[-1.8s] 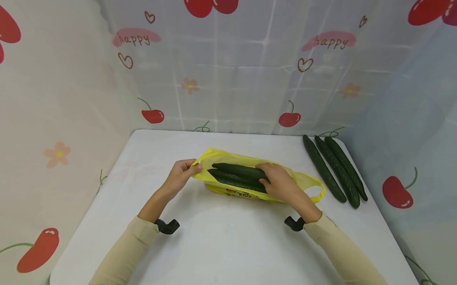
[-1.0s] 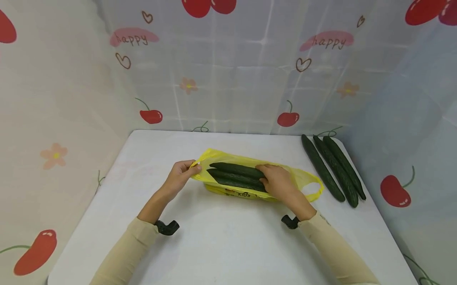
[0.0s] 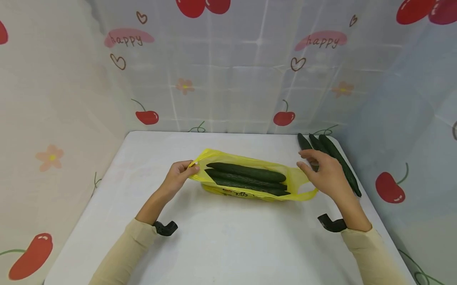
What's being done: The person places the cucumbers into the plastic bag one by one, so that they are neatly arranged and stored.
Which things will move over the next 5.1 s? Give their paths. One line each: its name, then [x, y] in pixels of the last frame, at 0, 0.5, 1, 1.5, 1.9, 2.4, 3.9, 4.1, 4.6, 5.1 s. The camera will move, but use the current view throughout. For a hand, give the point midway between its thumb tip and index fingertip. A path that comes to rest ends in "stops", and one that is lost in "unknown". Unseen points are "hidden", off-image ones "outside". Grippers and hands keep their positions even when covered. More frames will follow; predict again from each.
dark green cucumber: [314, 164] [314, 164] [316, 165] [315, 164] [316, 163] [318, 161] [284, 172] [275, 178] [255, 179] [244, 177]
right hand: [301, 161] [325, 167] [323, 171] [324, 170] [326, 169] [331, 172] [310, 182] [301, 185] [275, 181] [258, 181]

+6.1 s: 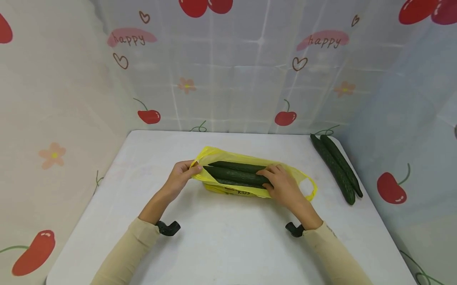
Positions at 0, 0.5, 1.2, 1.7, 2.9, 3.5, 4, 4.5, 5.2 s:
dark green cucumber: [336, 169] [336, 169] [336, 169] [335, 168] [319, 164] [321, 161] [317, 158] [293, 167] [252, 169]
right hand: [262, 179] [268, 178] [302, 167] [335, 168] [325, 171] [332, 169] [334, 169] [314, 176] [271, 173]

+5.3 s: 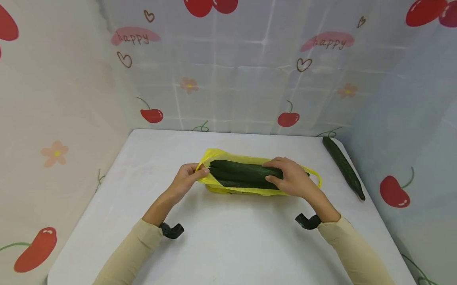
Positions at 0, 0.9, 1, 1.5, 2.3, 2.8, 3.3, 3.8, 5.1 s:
dark green cucumber: [346, 168] [346, 168] [346, 168] [346, 168] [346, 168] [345, 167] [345, 166] [345, 165] [329, 157]
right hand: [267, 173] [257, 170] [258, 170] [259, 168] [300, 161] [343, 168] [352, 171] [353, 171] [343, 166]

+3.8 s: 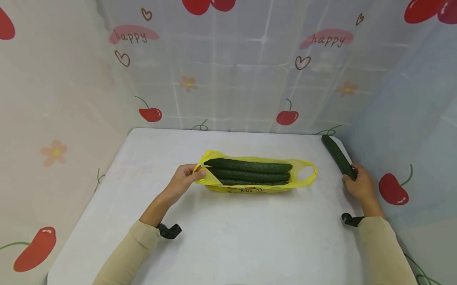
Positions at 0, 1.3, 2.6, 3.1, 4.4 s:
dark green cucumber: [344, 163] [328, 155] [248, 175] [243, 175] [243, 166]
left hand: [206, 176] [207, 175] [205, 174] [204, 171] [197, 155]
right hand: [353, 169] [342, 164] [264, 176] [261, 179] [298, 175]

